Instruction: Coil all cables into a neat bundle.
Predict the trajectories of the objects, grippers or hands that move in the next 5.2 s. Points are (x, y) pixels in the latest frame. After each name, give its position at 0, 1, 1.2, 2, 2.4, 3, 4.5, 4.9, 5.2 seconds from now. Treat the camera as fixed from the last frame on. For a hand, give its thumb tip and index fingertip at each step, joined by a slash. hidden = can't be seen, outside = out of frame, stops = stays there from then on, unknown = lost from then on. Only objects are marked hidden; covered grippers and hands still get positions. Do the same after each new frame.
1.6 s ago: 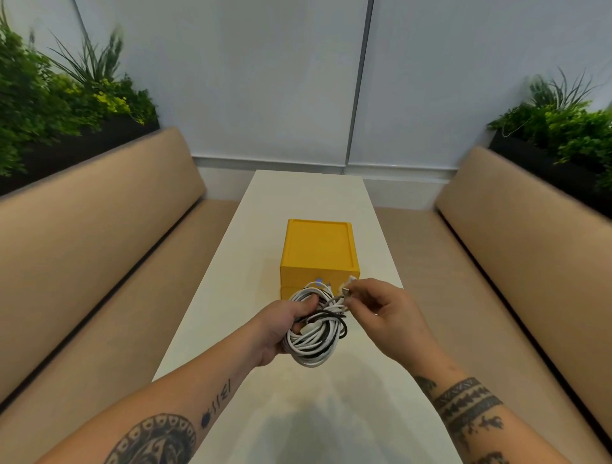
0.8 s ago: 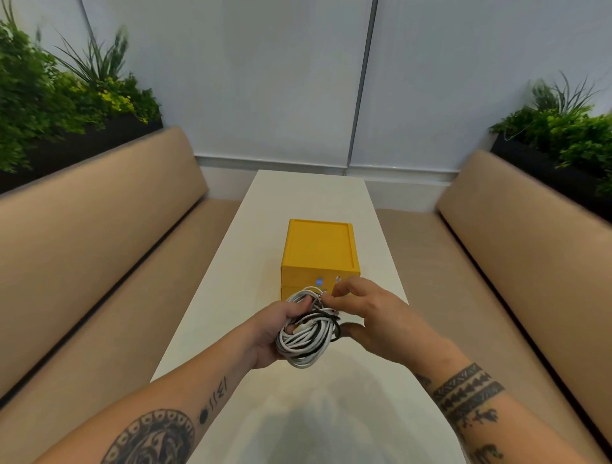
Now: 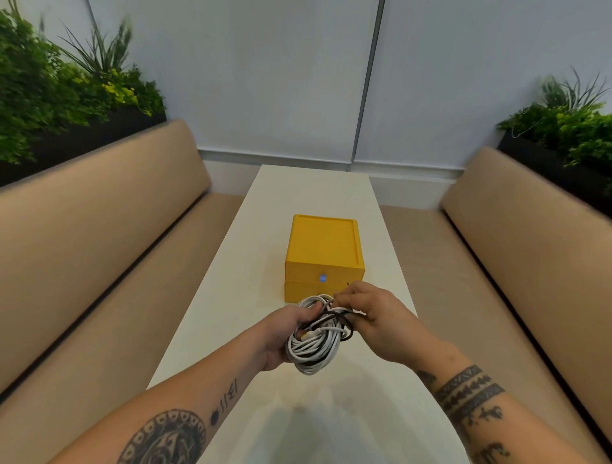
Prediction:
coiled bundle of white and black cables: (318, 335) (319, 352) (313, 350) (294, 330) (294, 336) (322, 335) (339, 344) (328, 340) (323, 336)
left hand: (324, 307)/(332, 324) (318, 324)/(322, 340) (310, 325)/(322, 338) (304, 310)/(313, 319) (302, 312)/(314, 323) (331, 311)/(336, 320) (352, 330)/(352, 324) (334, 314)/(344, 321) (320, 309)/(331, 322)
right hand: (342, 312)/(327, 308) (356, 342)/(329, 329) (329, 348)/(317, 322) (314, 310)/(313, 306) (309, 320)/(299, 311) (328, 311)/(323, 295) (348, 317)/(352, 321) (329, 330)/(328, 326) (348, 314)/(361, 304)

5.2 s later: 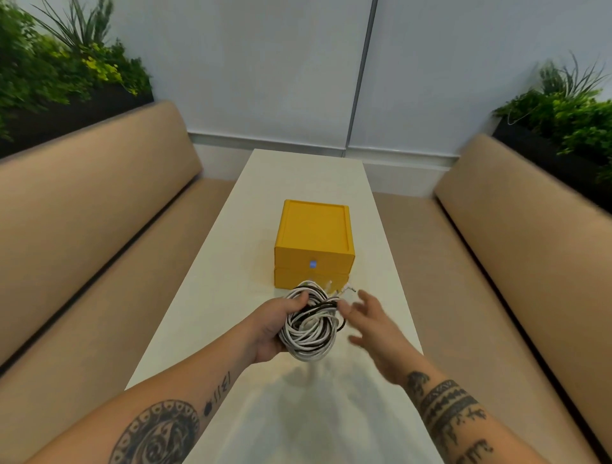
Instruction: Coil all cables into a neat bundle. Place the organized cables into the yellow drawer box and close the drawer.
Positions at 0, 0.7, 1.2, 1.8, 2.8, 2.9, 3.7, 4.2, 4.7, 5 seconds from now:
coiled bundle of white and black cables: (311, 321) (312, 369) (316, 372) (313, 371) (313, 377) stops
left hand: (308, 295)/(319, 307) (303, 328)/(300, 364) (303, 332)/(280, 348) (307, 328)/(294, 335) (312, 358)/(305, 349) (315, 359)/(305, 347) (296, 307)/(296, 310) (306, 236)/(308, 233) (310, 246)/(304, 242) (314, 247)/(300, 248)
right hand: (336, 299)/(350, 290) (311, 353)/(312, 351) (320, 353)/(332, 345) (322, 350)/(336, 342) (310, 368)/(335, 343) (313, 370)/(337, 344) (328, 323)/(340, 314) (317, 281)/(319, 288) (312, 253)/(307, 272) (312, 262)/(308, 274)

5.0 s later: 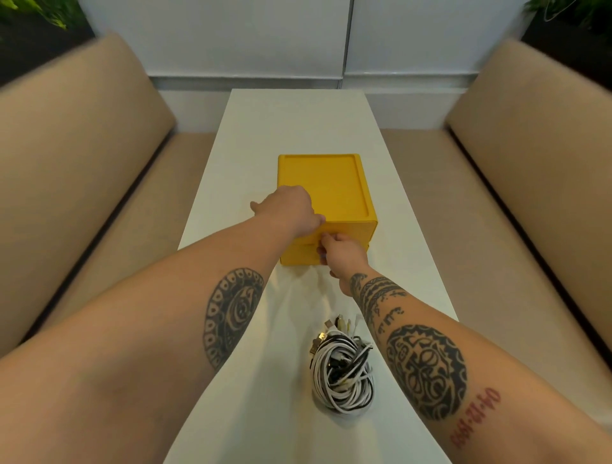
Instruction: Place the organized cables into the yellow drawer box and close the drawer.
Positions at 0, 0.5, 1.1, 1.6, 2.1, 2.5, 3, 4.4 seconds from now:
coiled bundle of white and black cables: (342, 369) (342, 369) (342, 369) (342, 369) (342, 369) (340, 372) (340, 376) (397, 272)
yellow drawer with blue knob: (327, 232) (331, 245) (330, 273) (334, 277) (333, 288) stops
left hand: (324, 216)/(305, 218) (325, 219)/(305, 215) (324, 218)/(303, 214) (322, 217)/(310, 215) (260, 217)/(262, 217) (289, 341)/(289, 347) (334, 355)/(332, 352) (384, 220)/(380, 236)
right hand: (323, 235)/(319, 251) (328, 257)/(321, 273) (330, 295)/(324, 311) (331, 305)/(326, 318) (375, 332)/(371, 346) (362, 350)/(372, 358) (351, 347)/(359, 352) (414, 233)/(377, 240)

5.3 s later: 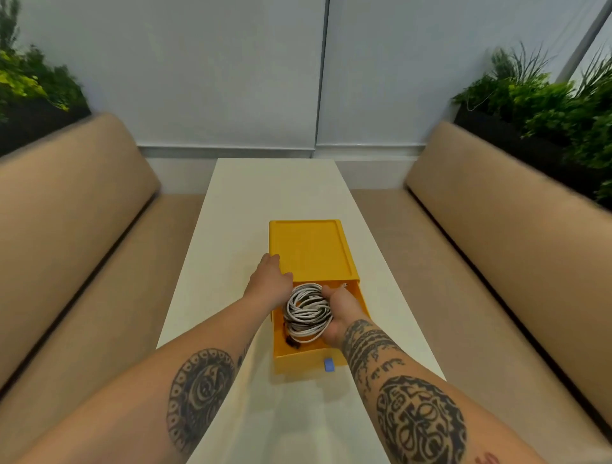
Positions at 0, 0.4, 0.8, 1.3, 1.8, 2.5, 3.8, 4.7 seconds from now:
coiled bundle of white and black cables: (308, 313) (305, 315) (308, 314) (307, 311) (298, 295) (301, 289) hidden hidden
yellow drawer with blue knob: (320, 342) (320, 342) (320, 342) (315, 340) (305, 314) (309, 307) (305, 289) (309, 287)
left hand: (288, 271)/(275, 253) (285, 272)/(274, 255) (287, 266)/(276, 248) (276, 271)/(266, 243) (274, 269)/(266, 242) (276, 265)/(267, 240) stops
right hand: (316, 293)/(306, 301) (318, 291)/(316, 296) (320, 311)/(332, 302) (312, 353)/(322, 273) (305, 318)/(304, 288) (310, 303)/(307, 279) (306, 285)/(313, 277) (310, 303)/(313, 274)

